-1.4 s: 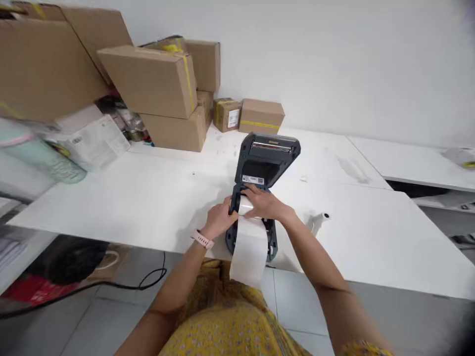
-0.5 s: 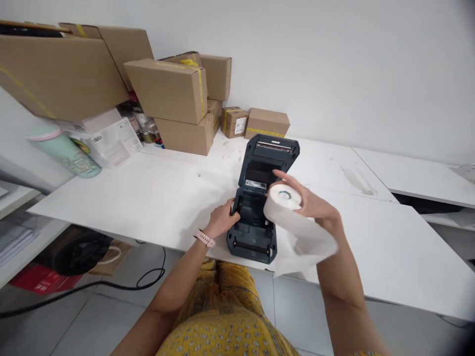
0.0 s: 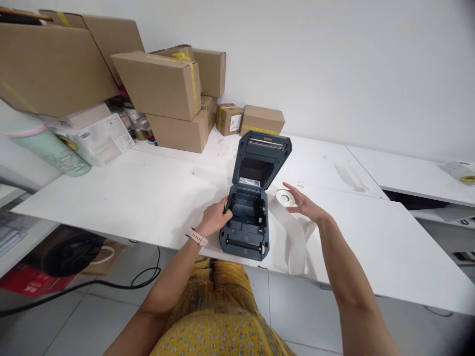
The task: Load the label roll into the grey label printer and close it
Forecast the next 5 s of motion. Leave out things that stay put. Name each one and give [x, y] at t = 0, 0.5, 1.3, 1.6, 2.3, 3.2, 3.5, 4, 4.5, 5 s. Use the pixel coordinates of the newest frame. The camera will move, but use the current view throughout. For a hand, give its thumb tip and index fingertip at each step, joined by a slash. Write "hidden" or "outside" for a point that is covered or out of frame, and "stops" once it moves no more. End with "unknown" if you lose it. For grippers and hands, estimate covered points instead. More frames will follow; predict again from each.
small white paper roll: [310, 224] [314, 221] [243, 214] [244, 220] [244, 219] [245, 221] [246, 222] stops
right hand: [286, 208]/[283, 184] [310, 226]/[311, 207] [242, 210]/[235, 200] [244, 219]/[234, 213] [241, 218]/[236, 215] [241, 233]/[239, 224] [243, 237]/[240, 224] [244, 241]/[238, 225] [244, 266]/[238, 236] [244, 277]/[240, 245]

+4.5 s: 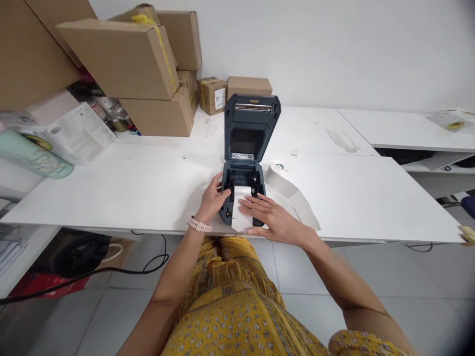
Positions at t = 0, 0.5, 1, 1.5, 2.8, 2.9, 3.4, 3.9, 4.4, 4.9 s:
grey label printer: [246, 163] [246, 163] [246, 161] [246, 160] [246, 160] [246, 160] [245, 187] stops
left hand: [229, 191]/[223, 173] [229, 190]/[224, 173] [229, 191]/[233, 173] [229, 191]/[228, 169] [258, 228]/[255, 208] [261, 240]/[257, 218] [218, 229]/[216, 215] [233, 199]/[225, 187] [247, 242]/[248, 249] [252, 226]/[246, 233]
right hand: [246, 233]/[237, 208] [247, 242]/[240, 216] [245, 242]/[240, 216] [244, 227]/[239, 218] [308, 103]/[306, 86] [297, 75]/[288, 69] [264, 202]/[255, 192] [259, 204]/[269, 185] stops

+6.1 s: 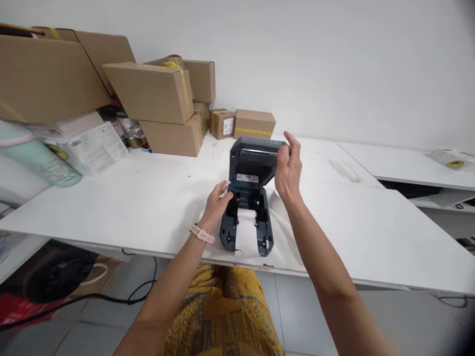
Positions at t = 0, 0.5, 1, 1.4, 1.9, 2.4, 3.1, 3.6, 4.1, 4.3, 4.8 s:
grey label printer: [249, 195] [250, 190] [249, 190] [246, 192] [247, 190] [252, 186] [253, 179] [254, 178] [252, 177] [251, 179] [250, 183]
large white label roll: [275, 198] [275, 198] [275, 198] [275, 198] [286, 193] [269, 197] [245, 203] stops
small white paper roll: [246, 216] [246, 213] [276, 200] [315, 203] [298, 209] stops
left hand: [232, 190]/[227, 180] [240, 198]/[228, 183] [232, 197]/[227, 179] [233, 196]/[228, 180] [234, 195]/[228, 179] [233, 196]/[227, 180] [233, 195]/[229, 182] [234, 196]/[230, 184] [240, 220]/[226, 200] [237, 229]/[223, 210] [236, 240]/[220, 216]
right hand: [285, 145]/[283, 130] [247, 201]/[243, 206] [281, 211]/[264, 201] [315, 207]/[313, 200] [291, 203]/[281, 186] unknown

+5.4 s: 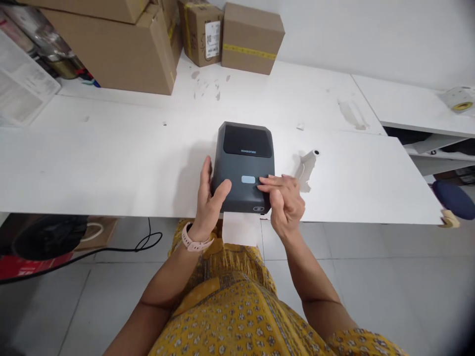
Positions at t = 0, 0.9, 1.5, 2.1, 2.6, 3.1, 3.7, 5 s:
grey label printer: [244, 169] [247, 171] [246, 169] [249, 167] [250, 140] [248, 127] [247, 122] [247, 128]
large white label roll: [241, 160] [241, 160] [241, 160] [241, 160] [241, 160] [241, 159] [256, 152] [284, 153]
small white paper roll: [309, 164] [309, 164] [309, 164] [309, 164] [309, 164] [309, 164] hidden [308, 146]
left hand: [226, 181]/[207, 155] [239, 229]/[240, 224] [230, 218]/[230, 229] [216, 200]/[212, 173] [218, 152]/[211, 138] [218, 166]/[217, 154] stops
right hand: [270, 191]/[257, 183] [257, 185]/[275, 157] [247, 195]/[244, 184] [272, 209]/[277, 179] [319, 98]/[322, 50] [237, 152]/[232, 130] [261, 170]/[239, 124] [318, 147]/[311, 139]

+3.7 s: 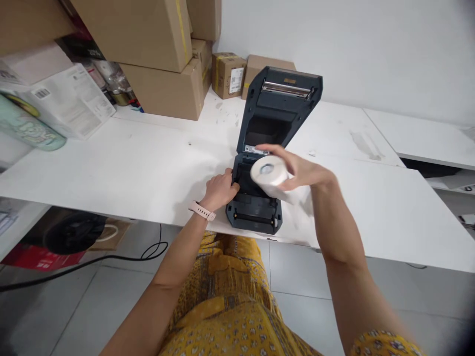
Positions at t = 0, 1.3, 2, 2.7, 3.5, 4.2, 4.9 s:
large white label roll: [269, 174] [296, 177] stops
small white paper roll: hidden [319, 172] [253, 192] stops
left hand: [232, 184]/[231, 175] [233, 183]/[232, 173] [233, 184]/[234, 173] [238, 181]/[235, 172] [239, 180]/[235, 171] [241, 181]/[235, 172] [255, 228]/[260, 228]
right hand: [273, 191]/[256, 150] [329, 175]/[322, 166] [251, 193]/[251, 187] [256, 192]/[247, 192] [252, 213]/[249, 200] [248, 214]/[248, 199] [333, 128]/[325, 120]

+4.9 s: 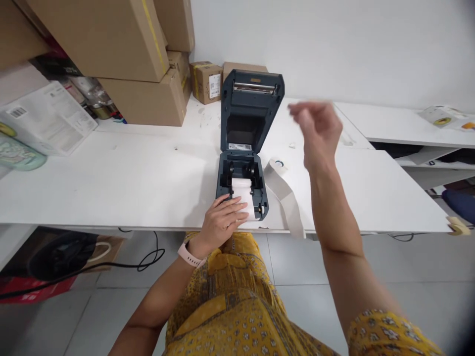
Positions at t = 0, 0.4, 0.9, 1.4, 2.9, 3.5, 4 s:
grey label printer: [243, 148] [245, 148] [243, 183] [243, 182] [246, 180] [244, 159] [246, 169]
left hand: [244, 217]/[249, 217] [242, 218]/[248, 220] [238, 232]/[237, 216] [233, 193]/[222, 176] [213, 198]/[214, 177] [228, 179]/[222, 163] [228, 179]/[219, 161]
right hand: [293, 116]/[287, 112] [289, 54]/[267, 69] [260, 207]/[247, 195] [257, 201]/[270, 179] [275, 211]/[273, 180] [262, 122]/[261, 93] [242, 160]/[232, 153]

